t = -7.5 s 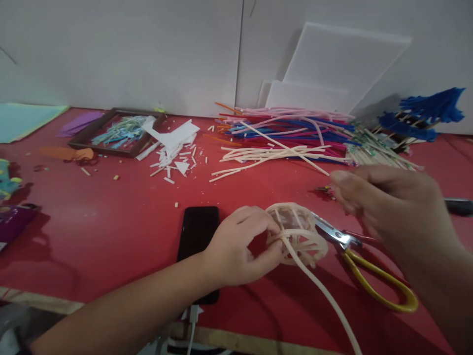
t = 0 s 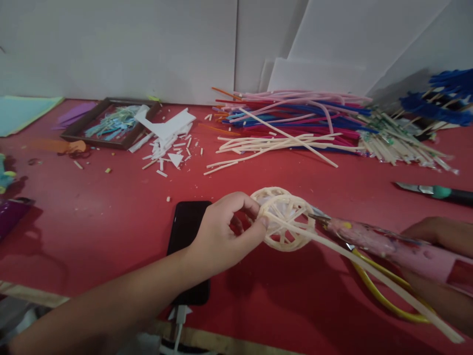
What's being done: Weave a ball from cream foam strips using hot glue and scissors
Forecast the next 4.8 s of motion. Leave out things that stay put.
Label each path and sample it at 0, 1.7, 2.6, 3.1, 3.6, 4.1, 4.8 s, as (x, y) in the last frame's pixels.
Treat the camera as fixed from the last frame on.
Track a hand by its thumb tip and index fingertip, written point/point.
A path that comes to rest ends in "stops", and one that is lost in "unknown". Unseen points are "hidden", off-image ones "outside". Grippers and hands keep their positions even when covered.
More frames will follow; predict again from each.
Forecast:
woven cream foam-strip ball: (282, 219) (279, 225) (279, 224) (277, 224) (277, 226) (273, 225) (272, 225)
left hand: (264, 219)/(260, 222) (272, 239)/(270, 245) (271, 241)/(279, 233) (274, 240)/(277, 239) (277, 240)/(269, 249) (271, 237)/(262, 248) (264, 236)/(256, 247)

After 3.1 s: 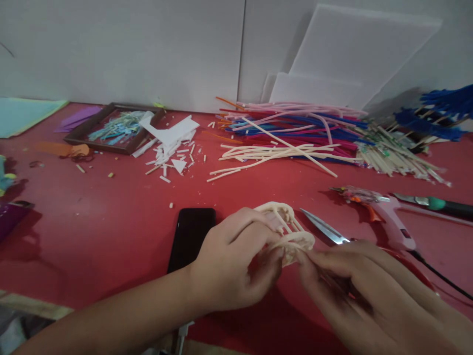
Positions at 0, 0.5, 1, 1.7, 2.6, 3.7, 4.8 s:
woven cream foam-strip ball: (283, 234) (283, 236) (279, 235) (278, 235) (277, 235) (292, 241) (291, 240)
left hand: (280, 250)/(284, 249) (283, 250)/(275, 258) (277, 246)/(268, 258) (269, 246)/(262, 257) (268, 248)/(263, 259) (284, 258)/(285, 256) (291, 255)/(282, 255)
right hand: (306, 252)/(307, 266) (306, 249)/(308, 271) (305, 248)/(303, 257) (316, 241)/(314, 251) (302, 236)/(300, 237) (314, 244)/(298, 247) (324, 261)/(308, 268)

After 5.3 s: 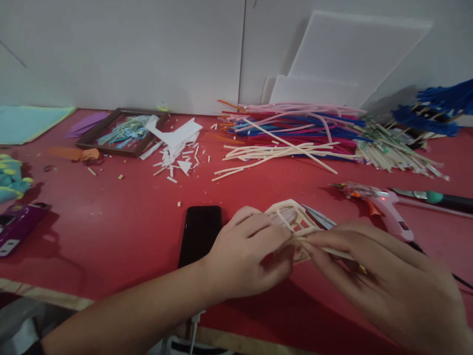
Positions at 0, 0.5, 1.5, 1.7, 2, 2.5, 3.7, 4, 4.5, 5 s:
woven cream foam-strip ball: (290, 232) (288, 231) (285, 225) (286, 223) (286, 228) (284, 231) (282, 211) (289, 228) (292, 228) (284, 220)
left hand: (289, 247)/(289, 249) (288, 243)/(281, 254) (273, 221)/(273, 218) (271, 215)/(269, 212) (277, 216)/(267, 212) (277, 218)/(266, 214) (266, 206)/(262, 204) (270, 216)/(270, 215) (275, 219)/(280, 216) (266, 214)/(270, 209)
right hand: (315, 241)/(311, 251) (305, 238)/(303, 244) (386, 188)/(393, 202) (366, 184)/(374, 197) (316, 140)/(348, 169) (243, 117)/(244, 134) (311, 195)/(304, 199) (325, 205)/(311, 199) (341, 208)/(333, 200) (391, 187)/(395, 204)

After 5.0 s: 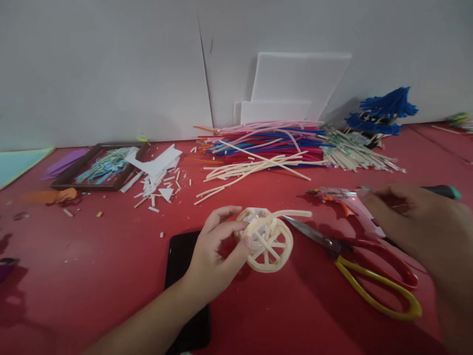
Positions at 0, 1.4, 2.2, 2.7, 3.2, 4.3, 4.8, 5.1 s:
left hand: (248, 236)/(252, 229) (256, 245)/(260, 237) (255, 242)/(259, 237) (255, 241)/(260, 235) (256, 240)/(260, 237) (251, 238)/(255, 235) (253, 238)/(258, 237) (257, 243)/(260, 241)
right hand: (353, 194)/(362, 209) (284, 221)/(280, 215) (269, 215)/(266, 219) (273, 228)/(263, 230) (274, 242)/(267, 245) (288, 235)/(270, 230) (284, 242)/(269, 242) (287, 241)/(277, 249)

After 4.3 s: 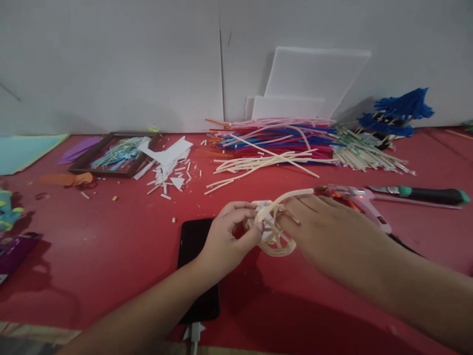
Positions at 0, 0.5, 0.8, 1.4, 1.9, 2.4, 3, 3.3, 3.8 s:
woven cream foam-strip ball: (273, 228) (273, 229) (275, 231) (280, 240) (281, 239) (281, 239) (275, 232) (275, 226) (273, 228)
left hand: (260, 224)/(263, 223) (262, 225)/(266, 224) (265, 230)/(267, 228) (268, 236)/(267, 235) (269, 238)/(268, 234) (266, 234)/(263, 235) (263, 226)/(263, 229) (267, 239)/(270, 233) (268, 242)/(272, 233)
right hand: (295, 223)/(277, 219) (291, 230)/(276, 231) (294, 229)/(283, 237) (291, 238)/(286, 242) (289, 231)/(295, 237) (299, 216)/(300, 216) (299, 218)/(302, 211) (296, 242)/(312, 236) (292, 234)/(286, 238)

